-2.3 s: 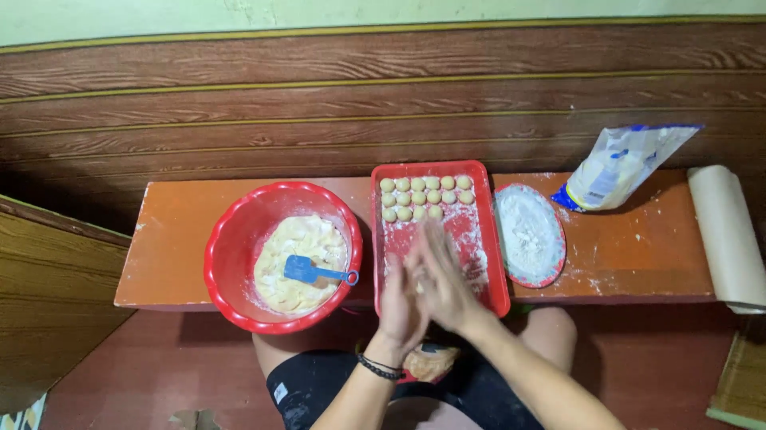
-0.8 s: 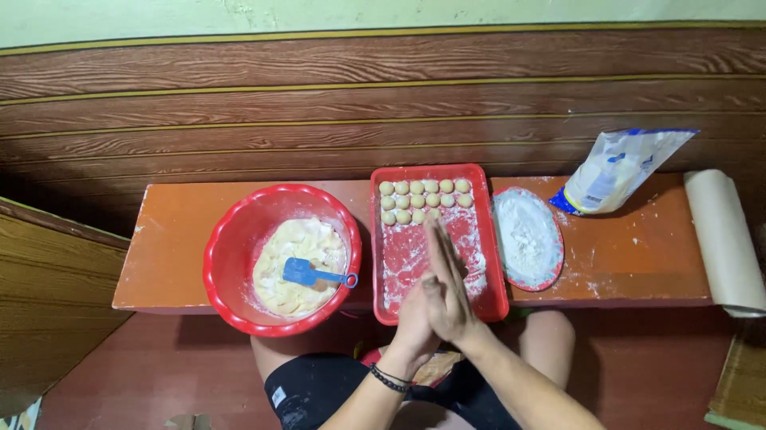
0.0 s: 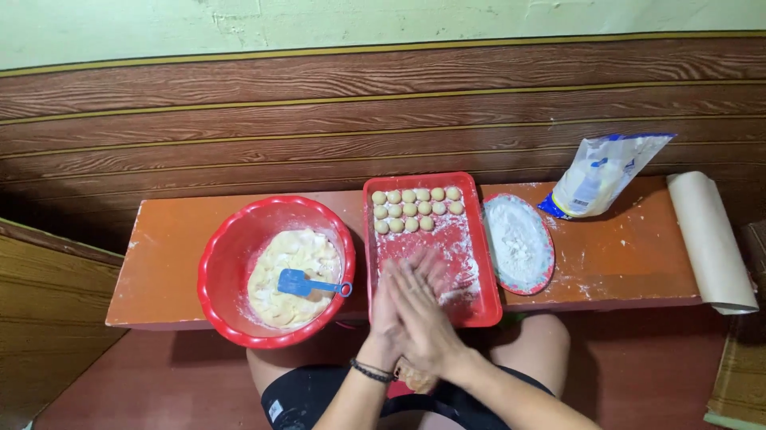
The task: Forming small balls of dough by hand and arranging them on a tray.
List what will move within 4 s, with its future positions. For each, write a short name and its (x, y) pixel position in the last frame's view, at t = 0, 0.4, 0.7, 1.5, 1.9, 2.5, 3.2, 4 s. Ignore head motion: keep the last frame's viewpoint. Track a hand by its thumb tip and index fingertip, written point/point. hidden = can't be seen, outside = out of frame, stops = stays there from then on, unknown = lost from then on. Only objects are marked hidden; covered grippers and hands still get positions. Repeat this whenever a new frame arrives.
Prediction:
small round dough ball: hidden hidden (417, 297) (437, 294) (439, 274) (391, 283) (406, 279) (425, 273)
left hand: (386, 265)/(423, 250) (405, 272)/(438, 265) (410, 269)/(426, 264) (424, 274)/(442, 272) (417, 283)/(425, 285) (390, 313)/(389, 318) (388, 303)/(390, 306) (395, 269)/(419, 267)
right hand: (391, 326)/(387, 273) (393, 319)/(384, 266) (455, 256)/(435, 228) (458, 255)/(447, 239) (440, 290)/(431, 272) (393, 292)/(389, 279) (406, 289)/(397, 279) (437, 278)/(427, 262)

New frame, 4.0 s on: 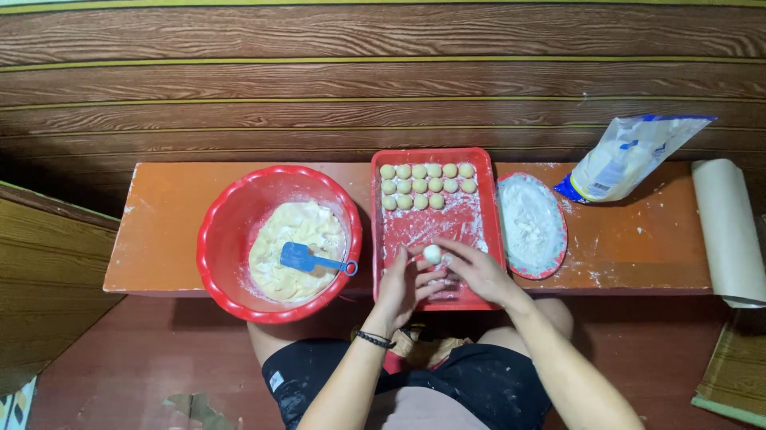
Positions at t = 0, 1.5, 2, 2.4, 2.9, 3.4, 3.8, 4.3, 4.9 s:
small round dough ball: (432, 253) hidden hidden hidden (425, 274) (427, 271) (430, 270) (432, 267) (440, 277)
left hand: (400, 248)/(425, 246) (401, 253)/(438, 251) (380, 222)/(420, 218) (387, 228)/(426, 226) (412, 247)/(435, 259) (407, 249)/(435, 237) (438, 265)/(466, 255) (420, 251)/(442, 237) (430, 257)/(449, 245)
right hand: (445, 259)/(434, 242) (412, 272)/(416, 223) (387, 308)/(391, 257) (403, 302)/(402, 251) (424, 289)/(422, 254) (413, 259)/(408, 220) (440, 250)/(441, 207) (467, 238)/(463, 204) (458, 240)/(450, 205)

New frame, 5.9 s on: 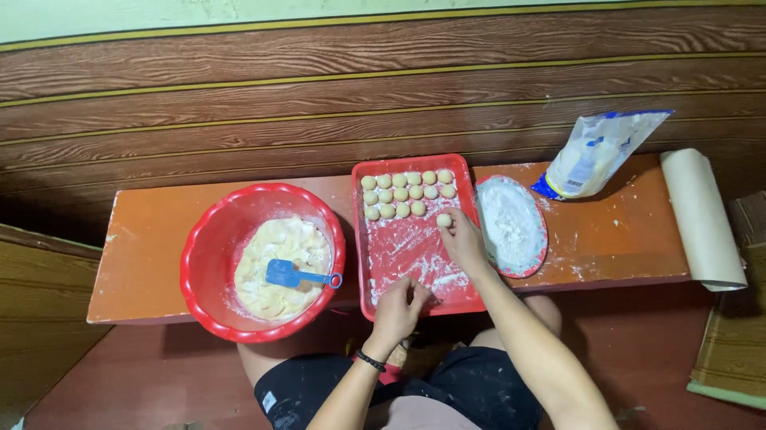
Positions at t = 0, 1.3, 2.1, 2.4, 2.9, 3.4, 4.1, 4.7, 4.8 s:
small round dough ball: (444, 221) (436, 205) stops
blue spatula: (297, 276) (297, 276) (297, 276) (297, 276) (300, 272) (311, 227) (335, 241) (320, 257) (316, 251)
left hand: (430, 292)/(422, 296) (414, 283)/(417, 299) (388, 227)/(410, 209) (417, 246)/(410, 237) (279, 258)/(252, 227) (289, 269)/(282, 251) (313, 261)/(310, 251) (297, 252)/(296, 247) (297, 252)/(297, 246)
right hand: (442, 229)/(444, 212) (433, 231)/(437, 216) (432, 236)/(428, 214) (436, 242)/(433, 200) (331, 277)/(321, 255) (328, 249)/(323, 239) (352, 265)/(339, 247) (324, 277)/(317, 259) (321, 267)/(314, 251)

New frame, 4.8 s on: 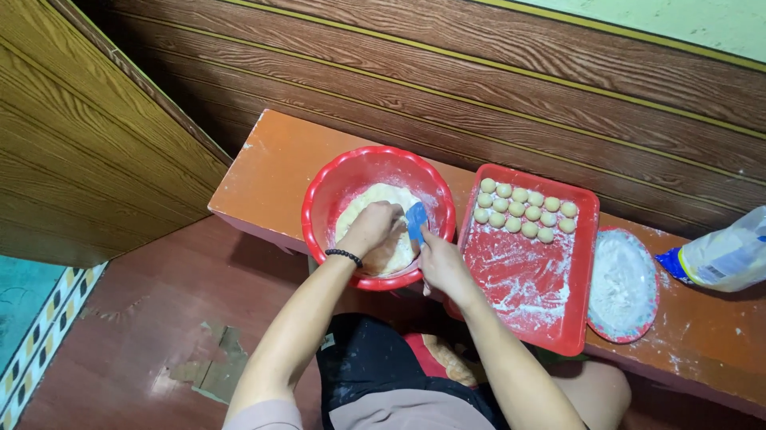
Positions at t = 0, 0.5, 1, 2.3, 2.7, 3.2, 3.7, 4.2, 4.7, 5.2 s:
blue spatula: (419, 232) (413, 236) (404, 244) (448, 248) stops
small piece of dough: hidden (390, 220) (376, 221) (538, 317) (554, 324) (541, 318) (549, 317) (548, 317) (547, 317) (556, 315)
left hand: (398, 225)/(399, 219) (390, 221)/(390, 217) (379, 225)/(379, 216) (535, 319)/(546, 316) (567, 334)/(567, 322) (536, 321)/(533, 313) (534, 315)/(529, 309) (535, 326)/(523, 310) (543, 324)/(529, 313) (545, 328)/(549, 319)
right hand: (424, 248)/(419, 231) (417, 252)/(406, 236) (418, 259)/(406, 245) (549, 320)/(549, 301) (554, 306)/(543, 295) (541, 310)/(531, 298) (568, 303)/(550, 299) (559, 303)/(545, 298) (559, 311)/(549, 298) (579, 306)/(558, 291)

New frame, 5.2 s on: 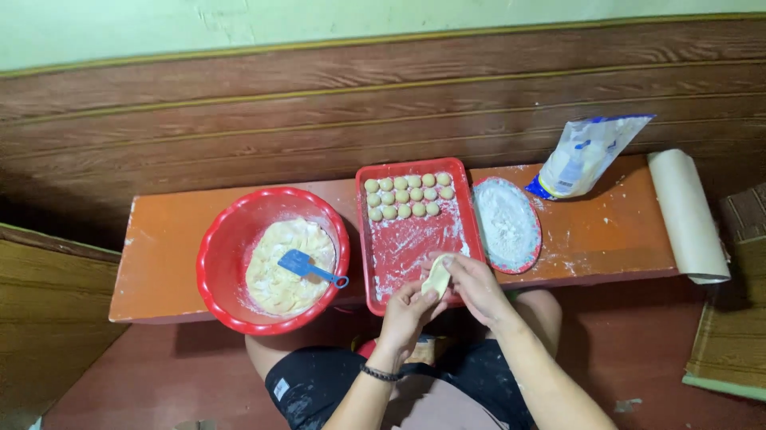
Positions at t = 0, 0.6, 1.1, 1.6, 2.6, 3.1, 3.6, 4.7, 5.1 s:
small piece of dough: (437, 277) (444, 302) (431, 266) (417, 265) (423, 273) (422, 277) (419, 274) (412, 266) (417, 261)
left hand: (431, 293)/(435, 283) (432, 307)/(439, 309) (435, 277)/(428, 263) (419, 271)/(420, 262) (419, 272)/(413, 261) (409, 273)/(411, 263) (414, 281)/(404, 263) (405, 271)/(399, 270) (419, 297)/(415, 273)
right hand: (449, 262)/(433, 256) (449, 282)/(433, 275) (434, 250)/(425, 241) (436, 277)/(419, 250) (430, 273)/(422, 251) (434, 274)/(426, 262) (432, 278)/(432, 262) (421, 276)/(425, 269) (422, 279)/(427, 263)

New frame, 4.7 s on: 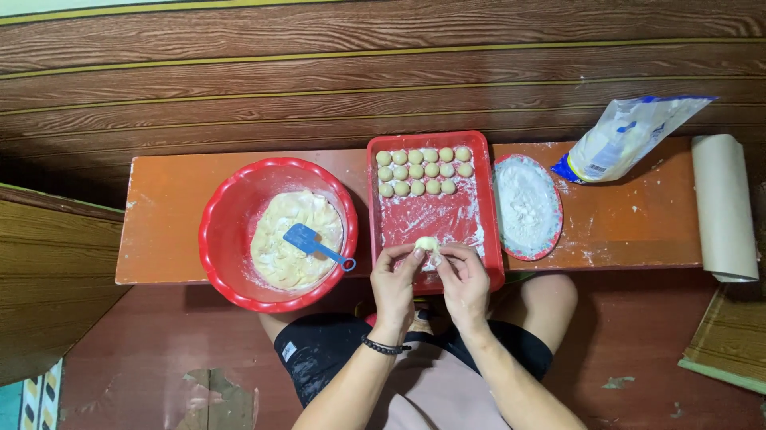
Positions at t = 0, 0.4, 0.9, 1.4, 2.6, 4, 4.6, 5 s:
small piece of dough: (427, 246) (432, 242) (427, 254) (435, 267) (434, 266) (435, 271) (418, 269) (411, 274)
left hand: (420, 250)/(412, 248) (433, 279)/(430, 253) (422, 260)/(422, 244) (426, 267)/(432, 258) (434, 267)/(435, 261) (426, 260)/(433, 260) (413, 250)/(424, 247) (416, 248)/(419, 226)
right hand: (435, 257)/(440, 250) (437, 260)/(443, 244) (442, 264)/(438, 255) (443, 272)/(437, 253) (445, 269)/(437, 261) (441, 268)/(442, 258) (460, 262)/(450, 253) (446, 261)/(440, 236)

